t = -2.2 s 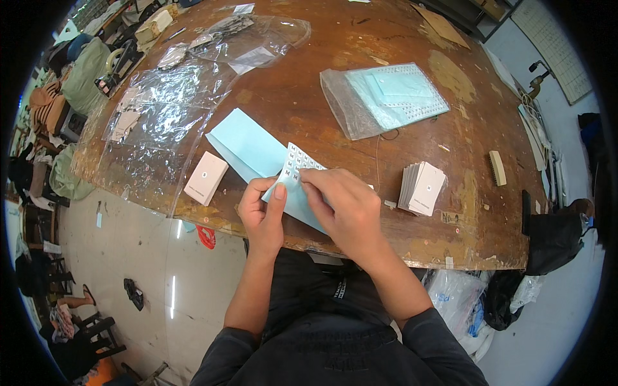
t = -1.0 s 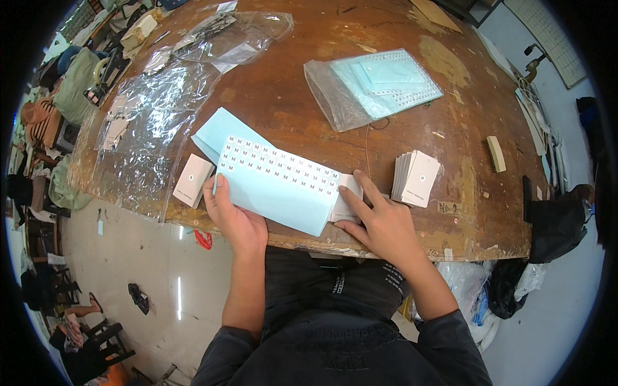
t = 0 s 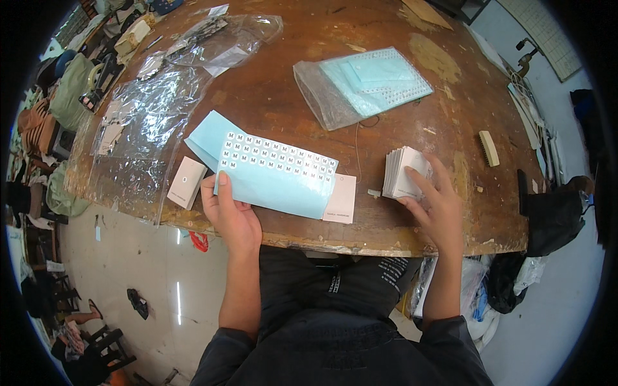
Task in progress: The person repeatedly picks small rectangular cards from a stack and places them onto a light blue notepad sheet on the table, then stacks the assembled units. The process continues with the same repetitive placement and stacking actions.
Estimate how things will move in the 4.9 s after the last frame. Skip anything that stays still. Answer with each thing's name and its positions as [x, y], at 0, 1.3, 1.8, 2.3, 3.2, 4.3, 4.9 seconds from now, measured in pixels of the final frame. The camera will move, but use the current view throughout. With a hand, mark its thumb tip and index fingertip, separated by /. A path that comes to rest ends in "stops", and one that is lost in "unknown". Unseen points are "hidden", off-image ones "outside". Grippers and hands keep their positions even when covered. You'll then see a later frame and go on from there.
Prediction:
light blue sheet of M stickers: [276, 175] [259, 171] [273, 169] [270, 167] [271, 167] [292, 176] [273, 180]
pale pink tag card: [341, 199] [341, 199] [341, 199] [341, 199] [339, 195] [409, 174] [412, 175]
left hand: [218, 175]/[222, 175] [253, 183]/[247, 180] [224, 179]/[222, 175] [217, 178]/[215, 175] [218, 177]/[217, 173] [243, 178]/[237, 176] [263, 184]/[262, 170]
right hand: [402, 201]/[411, 170] [265, 178]/[257, 166] [336, 191]/[332, 183] [344, 217]/[341, 201] [333, 221]/[337, 199] [388, 198]/[399, 169] [272, 181]/[265, 161]

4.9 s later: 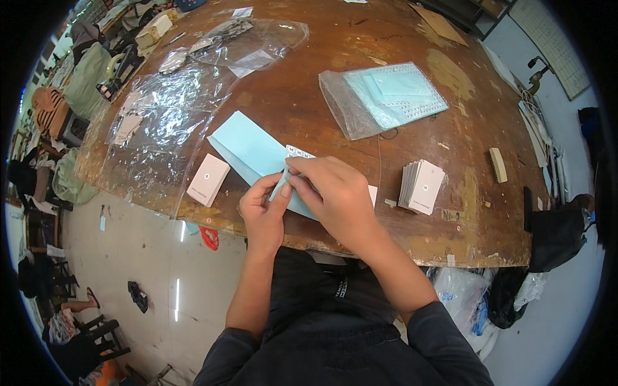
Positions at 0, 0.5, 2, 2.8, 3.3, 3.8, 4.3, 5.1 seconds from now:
light blue sheet of M stickers: [297, 183] [298, 183] [287, 173] [288, 179] [292, 181] [309, 181] [295, 171] [297, 171]
pale pink tag card: [373, 195] [373, 195] [358, 204] [390, 211] [426, 186] stops
left hand: [286, 187]/[286, 173] [291, 192]/[291, 179] [232, 178]/[230, 166] [234, 179]/[234, 168] [236, 175]/[235, 164] [294, 204]/[291, 177] [302, 191]/[307, 176] [319, 198]/[324, 180]
right hand: [298, 184]/[293, 165] [301, 188]/[294, 166] [359, 229]/[368, 201] [383, 243]/[389, 211] [415, 214]/[427, 186] [351, 207]/[360, 178] [352, 208]/[361, 192] [353, 198]/[357, 187]

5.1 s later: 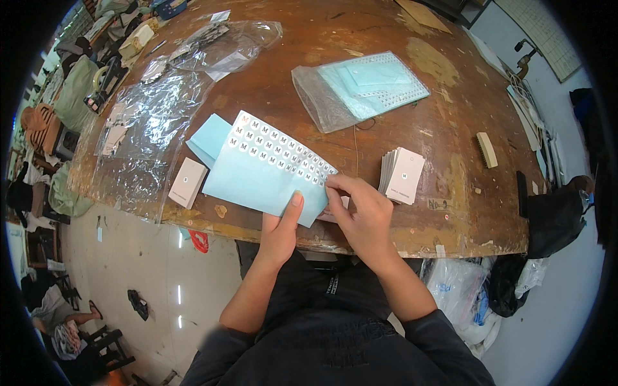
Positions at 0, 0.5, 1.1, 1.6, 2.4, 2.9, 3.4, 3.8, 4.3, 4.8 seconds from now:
light blue sheet of M stickers: [270, 168] [253, 166] [250, 158] [252, 159] [255, 160] [257, 160] [256, 161] [259, 162] [254, 163] [253, 163]
pale pink tag card: [338, 205] [338, 205] [332, 198] [333, 196] [410, 173] stops
left hand: [294, 194]/[300, 176] [273, 180]/[282, 164] [267, 174]/[266, 158] [271, 179]/[265, 159] unknown
right hand: [328, 191]/[331, 180] [346, 202]/[346, 193] [332, 223]/[338, 194] [330, 223]/[335, 197] [401, 200]/[411, 170] [310, 196]/[314, 180] [309, 183]/[313, 172] [316, 180]/[318, 170] [340, 210]/[336, 199] [329, 226]/[336, 193]

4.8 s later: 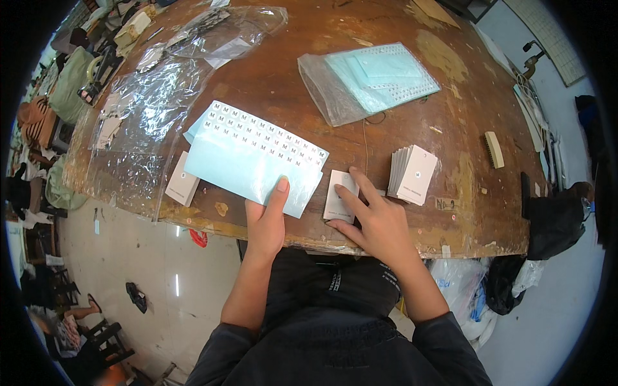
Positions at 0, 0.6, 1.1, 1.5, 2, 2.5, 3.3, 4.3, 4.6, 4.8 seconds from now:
pale pink tag card: [340, 196] [356, 200] [415, 172] [417, 175] [417, 175] [417, 175] [417, 175] [417, 175] hidden hidden
pale pink tag card: hidden [337, 198] [337, 198] [337, 198] [337, 198] [337, 198] [337, 198] [356, 198] [418, 173] [418, 174]
right hand: [334, 224]/[343, 189] [347, 229]/[354, 198] [403, 193]/[414, 166] [316, 192]/[318, 172] [306, 185]/[311, 171] [317, 178]/[322, 167] [338, 217]/[345, 192] [346, 225]/[351, 195] [407, 196]/[419, 167] [404, 191]/[416, 163]

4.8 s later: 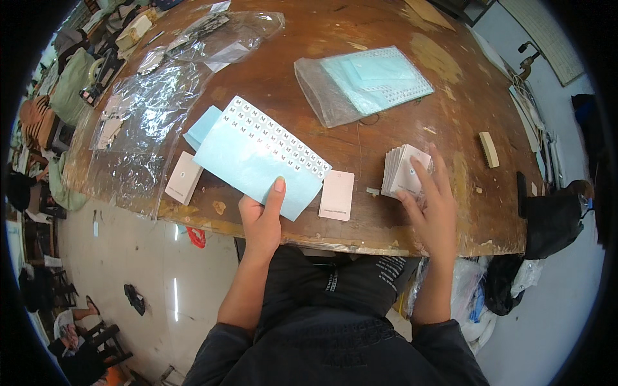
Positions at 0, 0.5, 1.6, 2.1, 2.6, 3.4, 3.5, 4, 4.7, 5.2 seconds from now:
pale pink tag card: [336, 196] [336, 196] [336, 196] [336, 196] [336, 196] [336, 193] [346, 198] [409, 172] stops
left hand: [277, 182]/[277, 169] [283, 183]/[289, 176] stops
right hand: [398, 189]/[409, 162] [304, 182]/[308, 167] [311, 180]/[314, 168] [335, 181]/[337, 172] [338, 215]/[337, 194] [331, 222]/[335, 196] [338, 225]/[345, 196] [400, 194]/[411, 165] [305, 181]/[308, 165] [317, 176]/[318, 165]

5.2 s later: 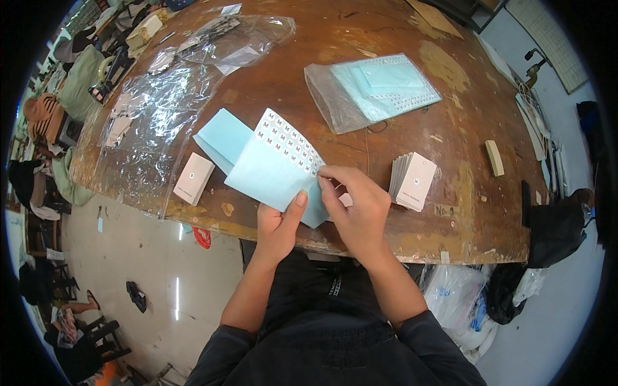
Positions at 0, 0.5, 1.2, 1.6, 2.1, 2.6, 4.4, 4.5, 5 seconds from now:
pale pink tag card: [345, 201] [345, 201] [341, 198] [344, 197] [417, 179] stops
left hand: [302, 195]/[307, 182] [284, 185]/[287, 173] [286, 188]/[290, 175] [285, 187]/[288, 175] [286, 189]/[276, 167] [283, 190]/[285, 173] [270, 191]/[271, 172] stops
right hand: [325, 181]/[326, 171] [350, 213]/[346, 198] [333, 223]/[342, 191] [337, 227]/[343, 199] [405, 200]/[418, 171] [319, 195]/[321, 177] [352, 210]/[349, 201] [353, 214]/[349, 205] [351, 219]/[349, 208]

